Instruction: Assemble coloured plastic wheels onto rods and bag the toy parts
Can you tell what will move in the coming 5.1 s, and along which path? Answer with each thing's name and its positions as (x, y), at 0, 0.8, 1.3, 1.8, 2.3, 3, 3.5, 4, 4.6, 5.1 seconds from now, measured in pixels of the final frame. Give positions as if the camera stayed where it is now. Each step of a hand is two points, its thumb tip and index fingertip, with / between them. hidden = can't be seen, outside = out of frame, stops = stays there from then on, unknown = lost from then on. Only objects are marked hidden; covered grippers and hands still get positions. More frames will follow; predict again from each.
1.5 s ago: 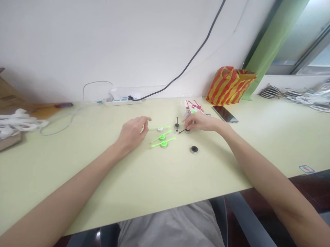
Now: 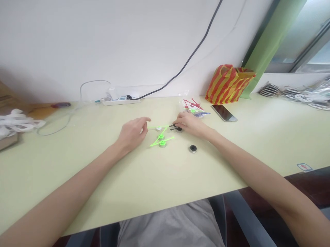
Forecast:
black arrow-tipped rod: hidden hidden (124, 133) (135, 116) (159, 128) (174, 111) (184, 134) (182, 134) (182, 135) (180, 129)
black plastic wheel: (193, 148) (193, 148) (193, 148) (188, 144) (181, 137) stops
left hand: (145, 125)/(150, 122) (136, 121)/(142, 118) (131, 129)/(119, 135) (136, 120)/(135, 125) (157, 127)/(156, 133) (158, 129)/(159, 132) (166, 142)/(167, 142) (168, 144)/(175, 139) (169, 146)/(176, 140) (168, 142)/(177, 136)
right hand: (177, 124)/(173, 126) (177, 120)/(172, 121) (191, 145)/(196, 142) (190, 148)/(191, 143) (164, 130)/(166, 131) (171, 115)/(171, 116) (184, 136)/(185, 136) (181, 136)/(183, 135) (180, 136)/(183, 135) (180, 130)/(182, 128)

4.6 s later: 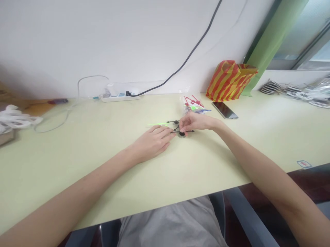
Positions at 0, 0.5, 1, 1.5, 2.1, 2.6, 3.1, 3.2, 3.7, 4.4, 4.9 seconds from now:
black arrow-tipped rod: (183, 132) (181, 126) (171, 118) (182, 119) (181, 131) (181, 132) stops
left hand: (169, 143)/(177, 137) (168, 139)/(177, 133) (164, 135)/(178, 127) (159, 131)/(167, 127) (165, 139)/(173, 138) (165, 140)/(174, 138) (164, 139)/(173, 137) (164, 139)/(173, 137) (163, 136)/(168, 124) (105, 120)/(104, 118) (129, 129)/(130, 122)
right hand: (180, 133)/(183, 132) (181, 127)/(182, 126) (167, 120)/(168, 122) (178, 122)/(183, 121) (181, 132)/(184, 130) (180, 135)/(184, 132) (181, 134)/(184, 132) (181, 135)/(184, 132) (179, 136)/(183, 133) (177, 117)/(185, 124) (177, 118)/(183, 125)

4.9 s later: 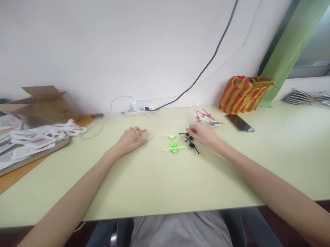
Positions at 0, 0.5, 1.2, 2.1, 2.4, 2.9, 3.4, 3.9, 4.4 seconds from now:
green wheel-and-rod assembly: (174, 150) (175, 152) (164, 144) (163, 145) (163, 145) (162, 143) (170, 138) (170, 136) (171, 139)
clear plastic bag: hidden (147, 144) (146, 148) (132, 149) (132, 150) (141, 151) (152, 152) (152, 165) (151, 161)
left hand: (146, 139)/(148, 133) (154, 149)/(158, 137) (154, 155)/(159, 133) (141, 146)/(145, 130) (141, 151)/(141, 143) (150, 146)/(146, 148) (152, 136)/(154, 132) (161, 144)/(165, 140) (160, 138)/(162, 139)
right hand: (188, 130)/(194, 137) (181, 153)/(185, 153) (169, 145)/(169, 148) (169, 147)/(164, 150) (170, 145)/(165, 149) (170, 142)/(165, 146) (180, 133)/(174, 139) stops

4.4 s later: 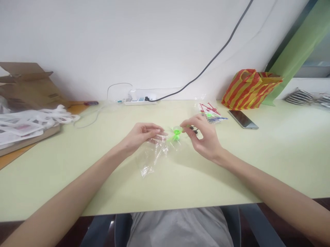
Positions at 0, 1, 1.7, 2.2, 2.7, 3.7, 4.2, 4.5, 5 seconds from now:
green wheel-and-rod assembly: (177, 132) (170, 132) (170, 131) (173, 133) (169, 134) (171, 143) (171, 153) (172, 152) (183, 140)
clear plastic bag: (154, 154) (158, 154) (154, 148) (153, 150) (157, 151) (161, 154) (158, 157) (160, 157) (171, 144)
left hand: (164, 131)/(165, 132) (163, 129)/(165, 135) (159, 128)/(159, 136) (160, 130)/(160, 138) (163, 129)/(161, 135) (169, 132)/(170, 131) (167, 128)/(171, 130) (167, 127)/(171, 128) (176, 149)/(181, 129)
right hand: (188, 128)/(182, 130) (189, 131)/(176, 136) (189, 132)/(186, 142) (190, 135)/(196, 145) (187, 129)/(180, 136) (176, 132)/(178, 132) (173, 135)/(173, 139) (174, 138)/(173, 137) (188, 124)/(189, 128)

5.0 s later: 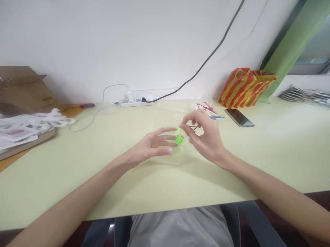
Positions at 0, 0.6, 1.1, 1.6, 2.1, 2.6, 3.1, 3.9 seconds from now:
black arrow-tipped rod: hidden (194, 139) (197, 139) (194, 142) (187, 113) (187, 113) (186, 116) (182, 125)
black plastic wheel: hidden (193, 139) (196, 139) (195, 143) (187, 113) (188, 112) (186, 115) (182, 122)
green wheel-and-rod assembly: (179, 140) (172, 144) (159, 127) (158, 133) (155, 140) (161, 150) (162, 153) (162, 156)
clear plastic bag: (168, 144) (164, 129) (150, 118) (154, 123) (155, 128) (164, 135) (167, 141) (168, 142)
left hand: (173, 150)/(177, 129) (172, 147)/(176, 131) (159, 129)/(157, 119) (163, 135)/(161, 125) (162, 139)/(160, 131) (164, 146)/(167, 136) (163, 144)/(170, 136) (163, 147)/(170, 129)
right hand: (184, 124)/(185, 128) (192, 117)/(190, 109) (192, 142)/(207, 144) (203, 148)/(212, 148) (194, 109)/(195, 117) (196, 111)/(192, 116) (198, 110)/(192, 116) (192, 115)/(190, 120)

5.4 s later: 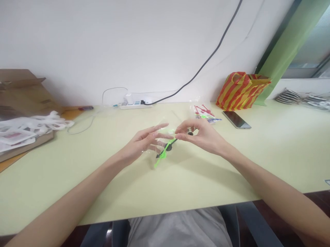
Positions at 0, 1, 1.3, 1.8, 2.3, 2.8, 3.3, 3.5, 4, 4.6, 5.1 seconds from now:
black arrow-tipped rod: (168, 147) (162, 146) (157, 149) (160, 148) (157, 140) (162, 147) (163, 137) (162, 137) (160, 137) (155, 138) (156, 151)
black plastic wheel: (169, 148) (162, 147) (162, 145) (160, 142) (159, 139) (161, 145) (164, 136) (163, 135) (161, 136) (156, 137) (157, 150)
black wheel-and-rod assembly: (190, 134) (190, 134) (190, 134) (190, 134) (190, 134) (190, 134) (190, 134) (190, 134) (190, 134) (190, 134) (188, 127)
green wheel-and-rod assembly: (163, 155) (161, 159) (164, 157) (167, 152) (168, 143) (169, 146) (172, 138) (170, 140) (167, 140) (162, 141) (162, 156)
clear plastic bag: (168, 145) (165, 147) (164, 145) (165, 135) (162, 128) (164, 133) (161, 127) (165, 127) (166, 124) (157, 125) (163, 139)
left hand: (159, 132)/(168, 124) (166, 151)/(171, 138) (164, 148)/(165, 145) (167, 148)/(166, 148) (166, 144)/(164, 127) (164, 140)/(168, 132) (164, 136)/(163, 143) (162, 132)/(163, 140) (161, 134)/(155, 134) (163, 135)/(164, 136) (165, 141)/(165, 139)
right hand: (175, 136)/(177, 137) (171, 139)/(174, 137) (175, 133)/(176, 135) (180, 126)/(179, 120) (171, 136)/(172, 138) (170, 135)/(173, 139) (173, 131)/(170, 127) (172, 133)/(174, 134) (172, 136)/(173, 139) (190, 129)/(186, 130) (185, 122)/(192, 126)

